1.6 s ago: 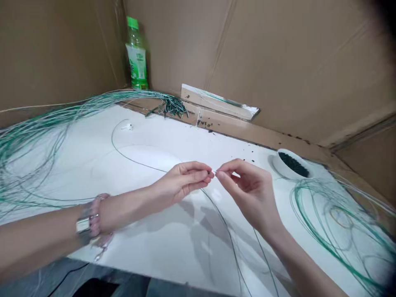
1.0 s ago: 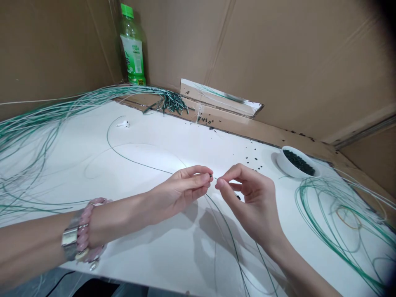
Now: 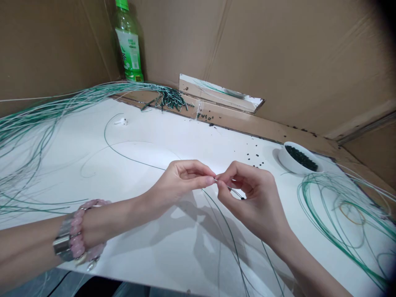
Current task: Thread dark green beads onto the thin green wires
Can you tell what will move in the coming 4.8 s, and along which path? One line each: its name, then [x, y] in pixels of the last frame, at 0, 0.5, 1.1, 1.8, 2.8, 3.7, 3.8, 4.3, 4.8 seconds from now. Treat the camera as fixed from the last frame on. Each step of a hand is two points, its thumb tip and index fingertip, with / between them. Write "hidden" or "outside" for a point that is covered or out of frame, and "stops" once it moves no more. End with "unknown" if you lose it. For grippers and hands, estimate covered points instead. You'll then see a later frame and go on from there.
thin green and white wires with beads: [265, 251] [264, 251] [264, 247] [264, 249] [261, 251] [259, 253] [258, 253] [255, 239] [253, 232]
left hand: [217, 179]/[216, 179] [218, 181]/[217, 180] [218, 180]/[215, 180] [216, 178]/[214, 177] [214, 175]/[215, 178] [213, 176]/[215, 177] [213, 176]/[215, 177] [213, 176]/[213, 178] [213, 173]/[213, 179]
right hand: [218, 184]/[221, 193] [220, 186]/[228, 194] [219, 185]/[225, 193] [217, 183]/[219, 190] [219, 180]/[219, 184] [218, 179]/[218, 186] [218, 179]/[218, 185] [212, 179]/[216, 186] [212, 176]/[214, 180]

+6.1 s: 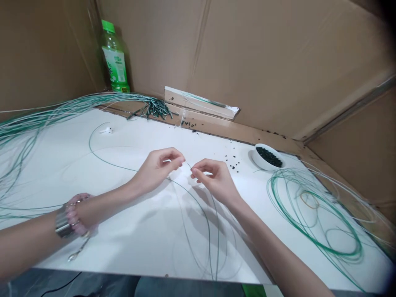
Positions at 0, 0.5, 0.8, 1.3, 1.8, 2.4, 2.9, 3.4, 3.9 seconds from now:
thin green and white wires with beads: [217, 219] [222, 213] [223, 214] [225, 220] [222, 225] [208, 243] [209, 242] [221, 224] [222, 223]
right hand: [192, 172]/[191, 175] [206, 165]/[205, 166] [208, 164]/[207, 167] [206, 164]/[205, 168] [196, 180]/[199, 185] [179, 201]/[176, 207] [182, 197]/[179, 203] [202, 177]/[201, 182] [204, 176]/[203, 182]

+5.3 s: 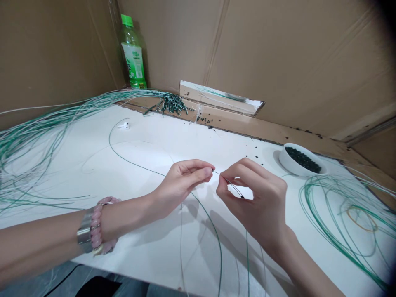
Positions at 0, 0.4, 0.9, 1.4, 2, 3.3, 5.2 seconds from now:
thin green and white wires with beads: [247, 243] [247, 243] [247, 243] [245, 242] [247, 241] [233, 232] [269, 251]
right hand: [229, 178]/[226, 189] [227, 178]/[226, 189] [225, 178]/[223, 187] [225, 178]/[217, 182] [218, 175]/[215, 178] [219, 175]/[216, 181] [232, 168]/[226, 170]

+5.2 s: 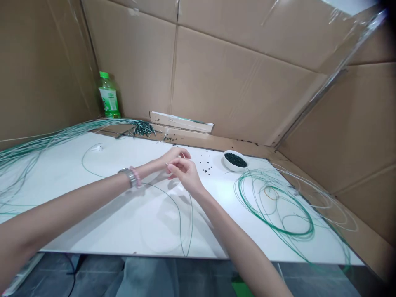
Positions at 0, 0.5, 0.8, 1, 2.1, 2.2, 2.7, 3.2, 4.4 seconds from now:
thin green and white wires with beads: [192, 211] [198, 197] [197, 197] [198, 198] [199, 204] [198, 203] [184, 210] stops
right hand: [168, 165]/[169, 168] [187, 153]/[186, 155] [186, 153]/[186, 156] [186, 154]/[186, 156] [187, 154]/[187, 157] [185, 155]/[186, 159] [166, 174]/[168, 177] [167, 176]/[168, 178] [169, 177]/[168, 179]

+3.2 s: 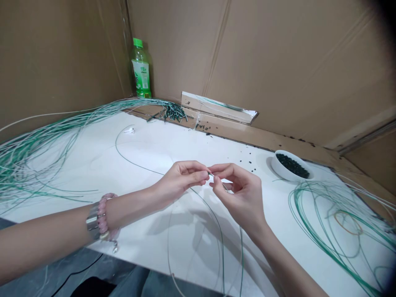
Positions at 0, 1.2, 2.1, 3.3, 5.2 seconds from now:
thin green and white wires with beads: [242, 239] [242, 243] [238, 239] [235, 245] [275, 219]
left hand: [210, 175]/[209, 176] [210, 178]/[210, 178] [209, 177]/[210, 177] [206, 177]/[205, 178] [252, 153]/[245, 154]
right hand: [213, 180]/[216, 184] [215, 181]/[216, 186] [214, 180]/[212, 183] [212, 179]/[205, 182] [282, 146]/[273, 148]

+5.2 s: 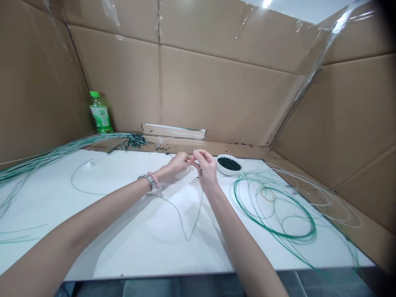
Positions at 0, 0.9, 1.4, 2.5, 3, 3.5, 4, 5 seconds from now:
thin green and white wires with beads: [201, 202] [172, 220] [171, 220] [172, 220] [172, 224] [176, 216] [175, 213] [180, 215]
dark green bead: hidden hidden hidden [156, 181] [156, 180] [157, 179] [156, 179] [169, 191]
left hand: [195, 161]/[192, 163] [156, 175]/[160, 179] [157, 177]/[161, 179] [157, 177]/[155, 188] [159, 181]/[157, 188] [157, 178]/[157, 183] [156, 176]/[157, 181] [160, 177]/[160, 181]
right hand: [194, 152]/[194, 154] [159, 182]/[160, 183] [159, 183]/[160, 185] [159, 186]/[157, 187] [162, 185]/[157, 189] [157, 181]/[159, 186] [155, 179]/[159, 185] [158, 182]/[162, 186]

